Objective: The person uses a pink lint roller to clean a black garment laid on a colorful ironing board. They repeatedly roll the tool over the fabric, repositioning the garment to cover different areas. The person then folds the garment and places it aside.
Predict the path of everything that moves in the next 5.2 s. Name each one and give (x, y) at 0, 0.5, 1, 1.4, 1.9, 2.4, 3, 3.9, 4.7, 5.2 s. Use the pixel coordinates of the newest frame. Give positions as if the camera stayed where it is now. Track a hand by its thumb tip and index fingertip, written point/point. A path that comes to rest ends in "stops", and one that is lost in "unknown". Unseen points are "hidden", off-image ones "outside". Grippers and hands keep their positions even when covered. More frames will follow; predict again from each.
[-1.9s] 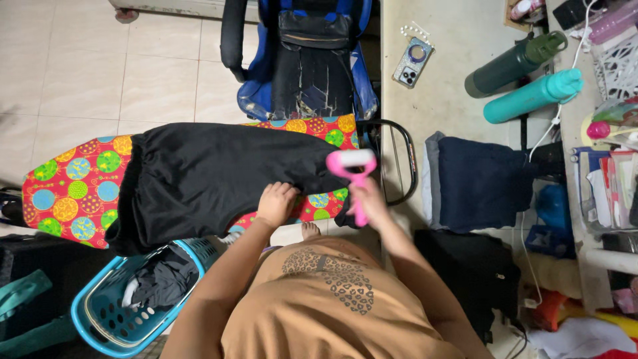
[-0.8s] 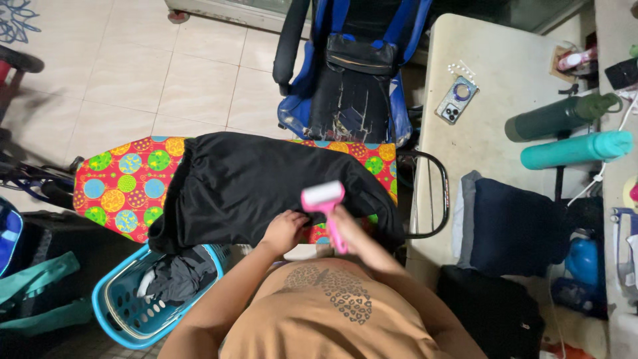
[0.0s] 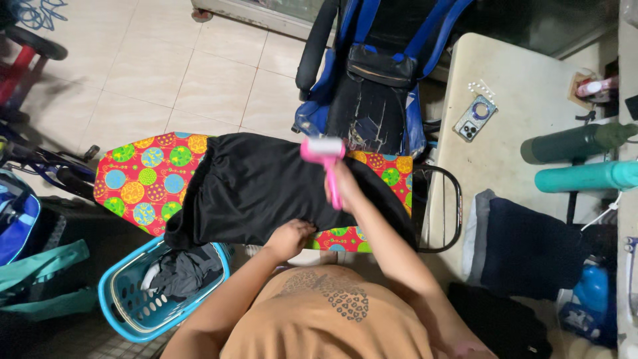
pink lint roller: (325, 157) (291, 186) (278, 144) (272, 209) (263, 198) (314, 183) (271, 168) (423, 212) (409, 195) (386, 165)
black pants: (274, 189) (275, 194) (270, 199) (284, 187) (285, 187) (275, 191) (276, 196) (285, 182) (281, 197) (271, 197)
left hand: (305, 239)/(314, 230) (289, 244)/(293, 239) (254, 216)/(258, 205) (215, 185)/(198, 182) (208, 187)/(196, 182) (210, 186)/(199, 173) (236, 185)/(215, 168) (327, 170)/(330, 150) (301, 182)/(294, 176) (262, 180)/(251, 163)
right hand: (334, 162)/(327, 168) (294, 194)/(291, 191) (286, 150)/(280, 154) (281, 218)/(279, 222) (276, 203)/(272, 206) (330, 186)/(330, 197) (283, 177)/(279, 178) (408, 226)/(419, 219) (420, 225)/(419, 209) (395, 190)/(398, 173)

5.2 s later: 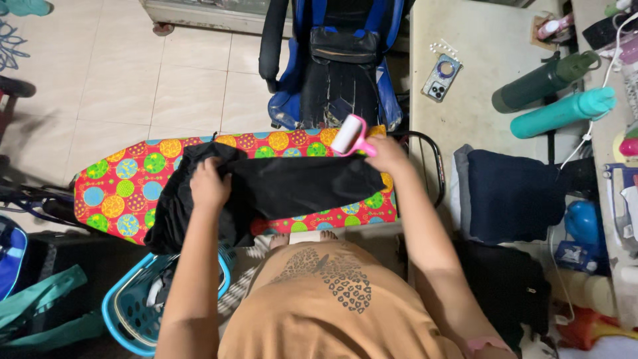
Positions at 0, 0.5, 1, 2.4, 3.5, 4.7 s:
pink lint roller: (353, 139) (302, 185) (399, 176) (321, 173) (319, 181) (358, 146)
left hand: (231, 175)/(217, 160) (278, 189)/(271, 172) (280, 191)/(272, 172) unknown
right hand: (366, 162)/(366, 145) (310, 187)/(323, 187) (403, 180)/(420, 180) (326, 176)/(344, 177) (324, 184)/(342, 186) (360, 152)/(360, 160)

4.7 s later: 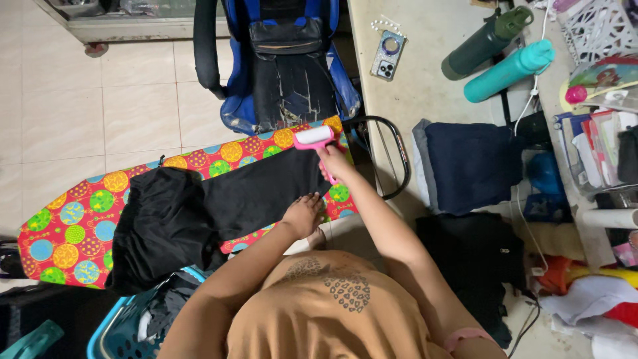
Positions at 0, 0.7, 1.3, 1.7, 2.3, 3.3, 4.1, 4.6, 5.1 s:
pink lint roller: (315, 143) (332, 181) (299, 128) (296, 184) (282, 191) (237, 215) (213, 127) (182, 230) (250, 157)
black pants: (209, 211) (212, 210) (210, 208) (214, 206) (207, 212) (188, 212) (145, 174) (150, 195) (197, 199)
left hand: (322, 221)/(320, 200) (315, 221)/(320, 202) (308, 220)/(316, 204) (289, 222)/(291, 211) (256, 233)/(258, 218) (144, 222)/(123, 213) (51, 184)/(78, 176) (112, 223)/(97, 223) (159, 208)/(144, 201)
right hand: (318, 149)/(320, 157) (342, 191)/(338, 191) (307, 138)/(305, 145) (301, 194)/(304, 197) (294, 201)/(293, 206) (249, 229)/(254, 226) (223, 153)/(223, 145) (197, 253)/(194, 235) (266, 184)/(265, 163)

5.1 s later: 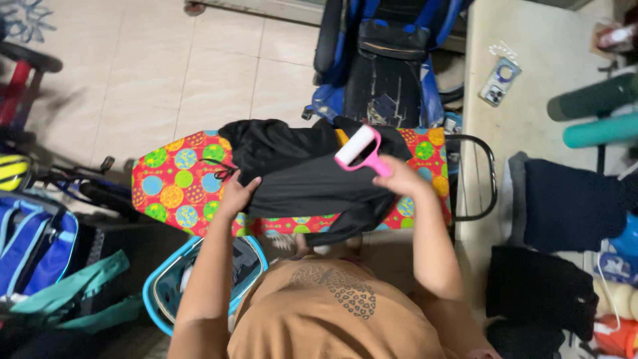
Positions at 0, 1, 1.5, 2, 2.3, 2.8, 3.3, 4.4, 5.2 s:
pink lint roller: (362, 152) (413, 165) (384, 176) (403, 167) (464, 115) (412, 166) (413, 173) (302, 206) (307, 190)
black pants: (299, 179) (314, 166) (317, 165) (320, 157) (335, 123) (322, 171) (321, 178) (319, 176) (329, 179)
left hand: (260, 180)/(244, 169) (238, 169)/(229, 157) (253, 195)/(252, 185) (238, 160)/(248, 161) (224, 114)/(228, 107) (239, 204)/(239, 199) (251, 225)/(238, 218) (240, 201)/(232, 202) (281, 224)/(277, 215)
right hand: (373, 182)/(373, 161) (427, 187)/(427, 177) (391, 200)/(395, 188) (413, 187)/(417, 177) (454, 141)/(465, 132) (431, 184)/(433, 177) (421, 196)/(422, 195) (318, 211)/(318, 207) (325, 197)/(328, 202)

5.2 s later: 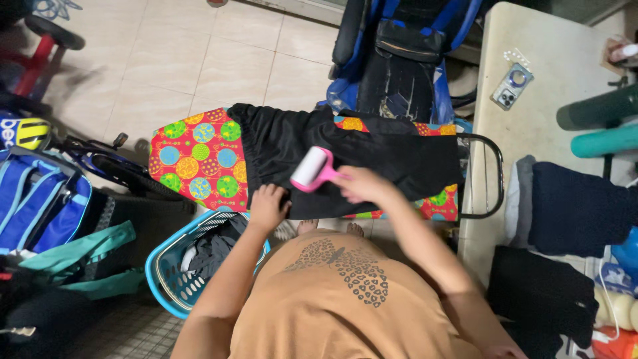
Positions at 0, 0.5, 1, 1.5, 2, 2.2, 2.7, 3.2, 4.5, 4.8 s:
pink lint roller: (317, 171) (260, 139) (282, 148) (249, 149) (294, 150) (317, 181) (283, 123) (342, 185) (352, 195) (406, 216)
left hand: (288, 203)/(284, 194) (284, 213)/(280, 202) (284, 214)/(279, 203) (283, 213)/(277, 203) (282, 211)/(280, 201) (298, 217)/(296, 205) (296, 227)/(298, 208) (295, 226)/(298, 209) (326, 205)/(312, 192) (330, 210)/(313, 194)
right hand: (334, 179)/(336, 184) (268, 148)/(272, 155) (300, 153)/(299, 164) (253, 161)/(258, 164) (308, 161)/(307, 168) (326, 191)/(325, 196) (289, 129)/(290, 135) (351, 194)/(350, 200) (365, 199)/(368, 206) (416, 219)/(423, 228)

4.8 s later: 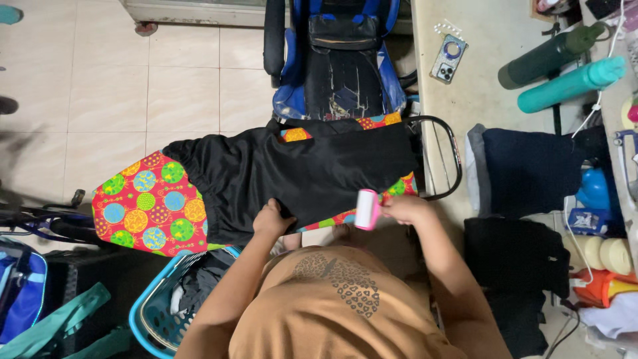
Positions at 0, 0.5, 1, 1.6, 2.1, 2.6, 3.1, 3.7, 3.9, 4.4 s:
pink lint roller: (370, 209) (330, 163) (343, 166) (435, 171) (374, 145) (444, 182) (401, 136) (447, 177) (410, 143) (389, 176)
black pants: (289, 177) (286, 175) (287, 176) (293, 177) (287, 172) (286, 162) (286, 157) (294, 162) (287, 165) (281, 172)
left hand: (295, 221)/(276, 208) (306, 214)/(299, 198) (306, 216)/(283, 195) (318, 202)/(314, 182) (349, 137)/(345, 128) (358, 139)/(358, 127) (369, 129)/(363, 127) (368, 147)/(355, 142) (356, 159)/(341, 157) (320, 178)/(308, 174)
right hand: (379, 211)/(389, 218) (345, 164)/(351, 173) (354, 164)/(361, 172) (439, 169)/(451, 175) (385, 151)/(385, 162) (455, 185)/(456, 191) (411, 145)/(409, 155) (461, 180)/(467, 190) (424, 152)/(423, 156) (403, 182)/(405, 185)

